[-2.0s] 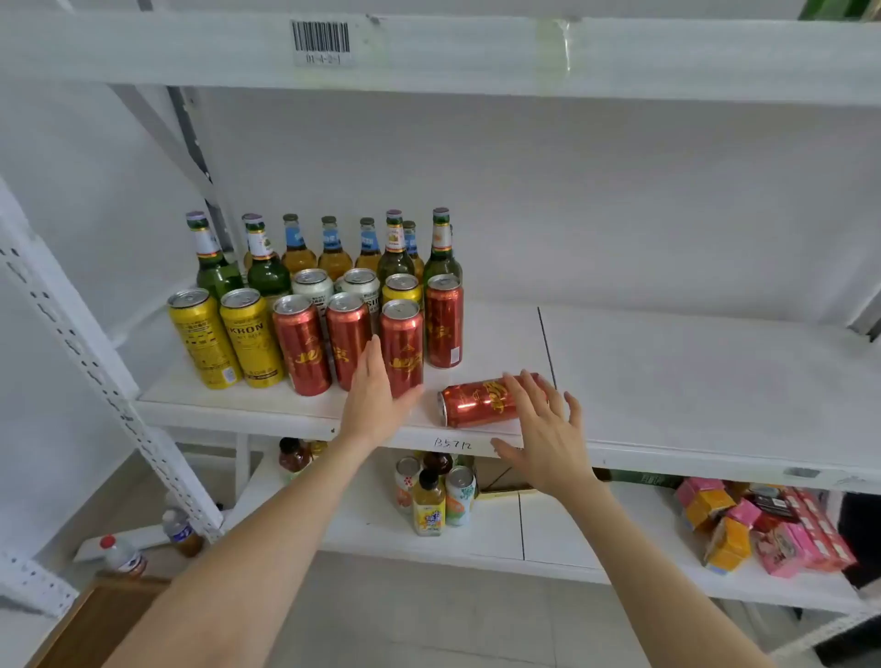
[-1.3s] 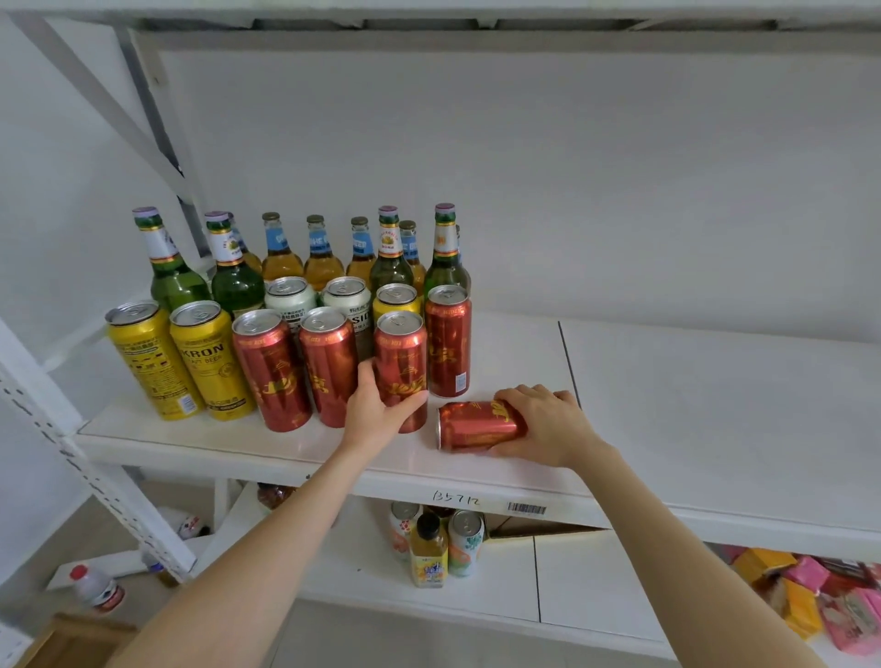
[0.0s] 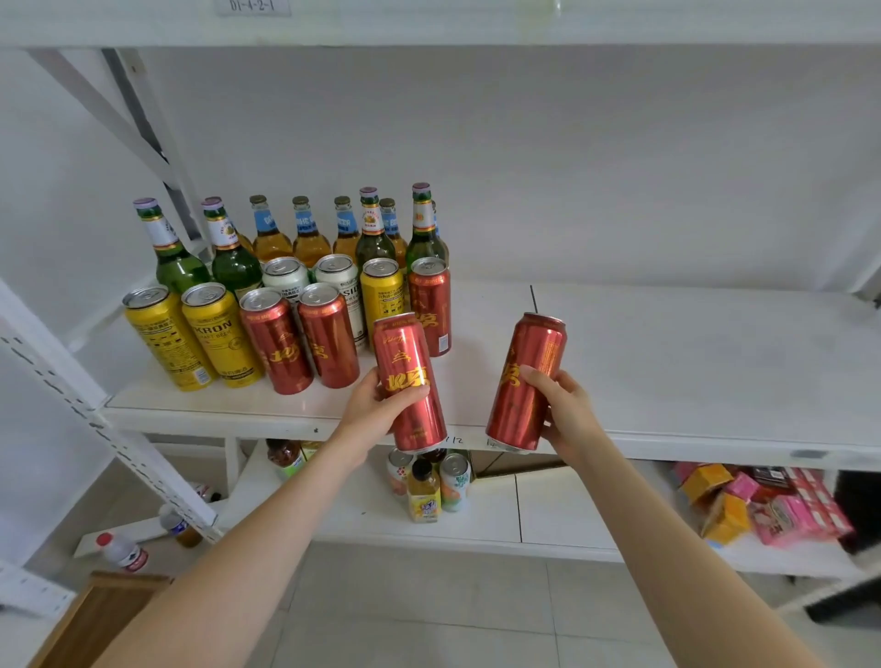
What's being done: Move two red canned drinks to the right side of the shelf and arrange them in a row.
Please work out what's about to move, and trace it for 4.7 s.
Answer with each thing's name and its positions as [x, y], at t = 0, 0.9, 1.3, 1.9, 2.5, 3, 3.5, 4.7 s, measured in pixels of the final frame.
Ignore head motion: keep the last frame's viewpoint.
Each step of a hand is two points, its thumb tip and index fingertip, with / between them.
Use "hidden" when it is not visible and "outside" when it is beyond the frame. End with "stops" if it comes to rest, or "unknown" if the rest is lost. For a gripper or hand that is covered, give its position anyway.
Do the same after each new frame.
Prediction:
red drink can: [409, 381] [652, 421] [755, 378] outside outside [879, 291] [865, 278] [873, 280]
red drink can: [526, 381] [774, 418] [853, 388] outside outside outside outside outside
left hand: [425, 385]/[408, 361] [681, 431]/[637, 395] [782, 389]/[738, 353] outside outside outside/[856, 283] outside/[840, 270] outside/[834, 269]
right hand: [517, 375]/[528, 369] [774, 410]/[765, 399] [856, 376]/[842, 369] outside outside outside outside outside

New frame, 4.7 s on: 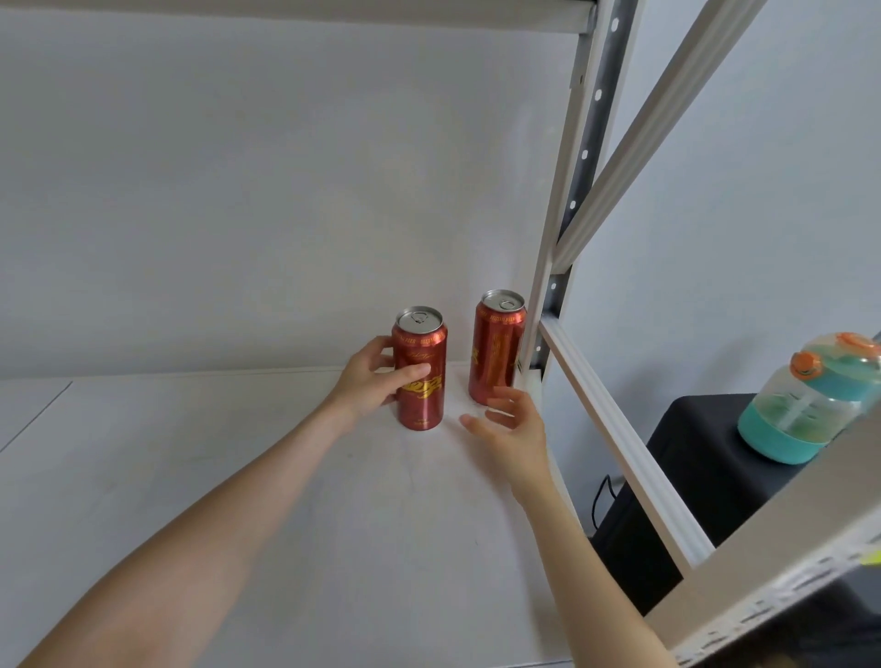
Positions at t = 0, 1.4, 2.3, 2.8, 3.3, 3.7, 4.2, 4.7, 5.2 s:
red drink can: [420, 369] [512, 387] [508, 380] stops
left hand: [429, 368]/[413, 347] [522, 385]/[503, 364] [510, 382]/[496, 365] [407, 429]/[388, 385] [302, 584]/[297, 495] outside/[142, 615] outside outside outside
right hand: [462, 412]/[495, 387] [498, 426]/[524, 391] [497, 419]/[533, 385] [492, 477]/[534, 424] [436, 621]/[482, 532] outside/[377, 646] outside outside outside

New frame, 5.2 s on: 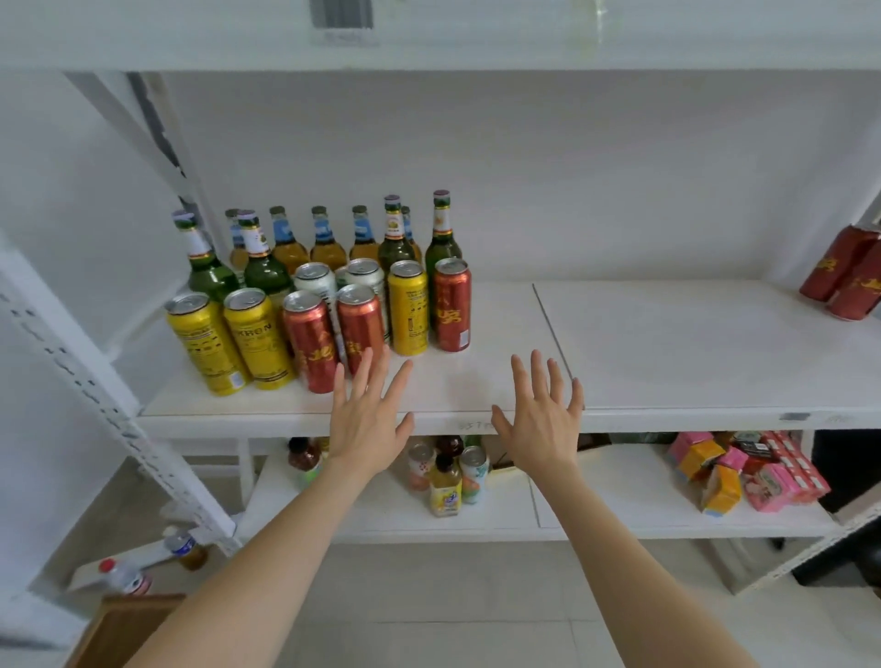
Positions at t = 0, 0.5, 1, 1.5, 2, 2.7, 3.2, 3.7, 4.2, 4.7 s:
red drink can: [311, 342] [311, 342] [311, 342] [317, 344] [311, 363] [285, 427] [389, 431] [545, 424] [692, 383] outside
red drink can: [361, 329] [361, 329] [361, 329] [363, 333] [366, 352] [368, 424] [482, 442] [666, 444] [845, 400] outside
left hand: [411, 412]/[403, 360] [289, 400]/[280, 343] [315, 339]/[277, 299] [327, 334]/[304, 307] [319, 344]/[300, 321] [293, 388]/[281, 373] [405, 385]/[389, 365] [576, 377]/[541, 359] [732, 343]/[689, 329] outside/[874, 336]
right hand: [494, 401]/[521, 354] [368, 399]/[400, 352] [360, 359]/[391, 316] [349, 356]/[371, 328] [351, 362]/[373, 338] [357, 419]/[391, 398] [462, 430]/[487, 408] [630, 435]/[644, 417] [796, 396]/[797, 382] outside

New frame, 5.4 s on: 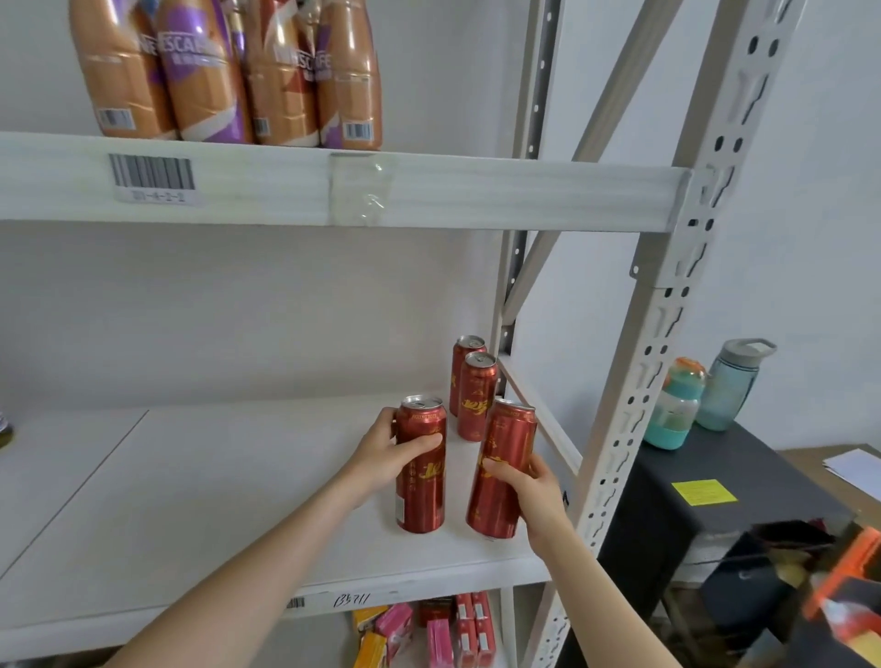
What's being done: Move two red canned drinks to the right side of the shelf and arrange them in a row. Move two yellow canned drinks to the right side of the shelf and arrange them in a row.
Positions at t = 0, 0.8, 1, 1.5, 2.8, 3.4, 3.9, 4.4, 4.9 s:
red drink can: [420, 464] [431, 440] [430, 442] [430, 445] [486, 470] [490, 456] [490, 452] [492, 450] [503, 440]
red drink can: [501, 468] [489, 432] [487, 428] [485, 421] [484, 408] stops
left hand: [439, 434]/[419, 417] [453, 425]/[431, 401] [451, 428]/[430, 403] [451, 434]/[431, 407] [511, 463]/[489, 425] [505, 451]/[480, 430] [506, 446]/[482, 425] [472, 449]/[458, 437] [385, 504]/[378, 466]
right hand: [482, 465]/[501, 446] [469, 443]/[488, 418] [468, 438]/[489, 413] [466, 431]/[489, 409] [481, 501]/[497, 467] [489, 482]/[505, 453] [487, 477]/[504, 449] [491, 483]/[513, 463] [457, 530]/[489, 484]

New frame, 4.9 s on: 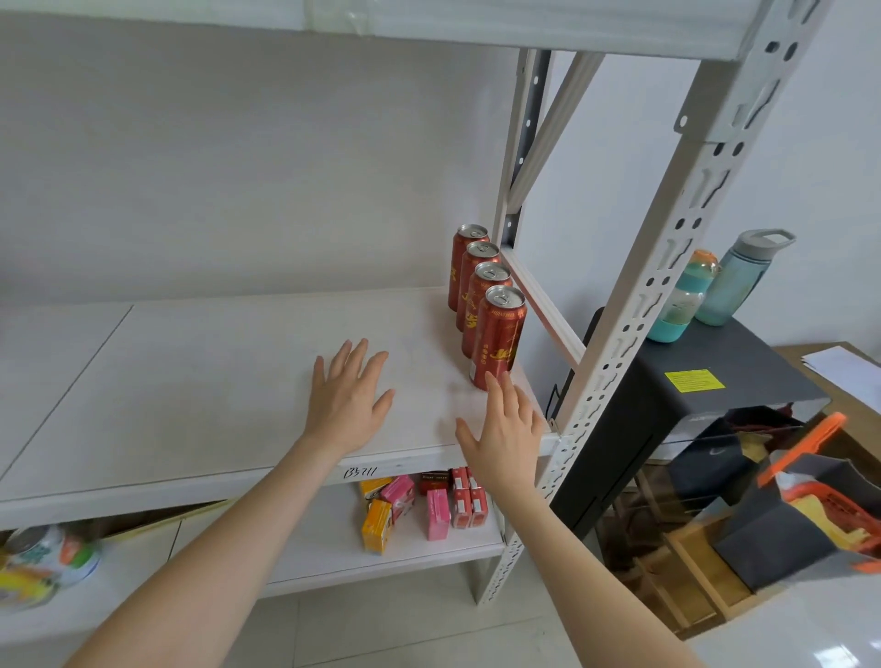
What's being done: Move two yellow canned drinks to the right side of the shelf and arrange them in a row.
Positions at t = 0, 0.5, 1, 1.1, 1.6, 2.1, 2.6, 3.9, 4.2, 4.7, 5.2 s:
left hand: [387, 391]/[378, 357] [322, 490]/[313, 434] [132, 571]/[128, 498] [65, 583]/[65, 505] outside outside outside outside outside outside outside
right hand: [459, 413]/[491, 372] [398, 491]/[432, 426] [205, 551]/[248, 467] [134, 559]/[180, 472] outside outside outside outside outside outside outside

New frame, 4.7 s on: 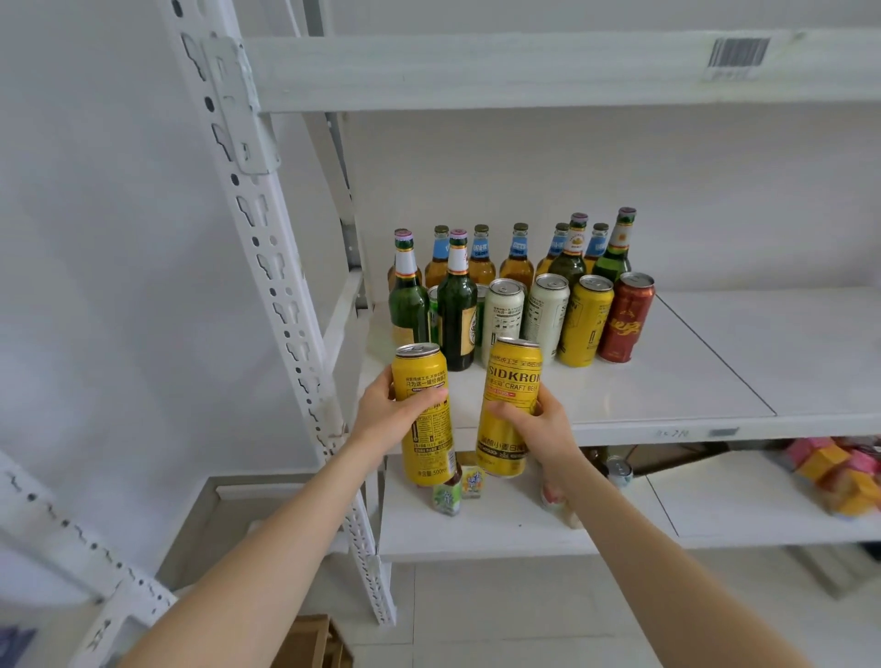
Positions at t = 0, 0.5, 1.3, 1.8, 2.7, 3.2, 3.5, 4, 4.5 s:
yellow drink can: [424, 415] [513, 437] [776, 414] [874, 361] outside outside outside outside outside
yellow drink can: [508, 408] [610, 434] [875, 426] outside outside outside outside outside outside
left hand: [444, 387]/[426, 368] [540, 402]/[514, 377] [803, 383]/[769, 360] outside/[861, 318] outside outside outside outside outside
right hand: [490, 405]/[502, 384] [585, 427]/[599, 404] [830, 420]/[834, 403] outside outside outside outside outside outside

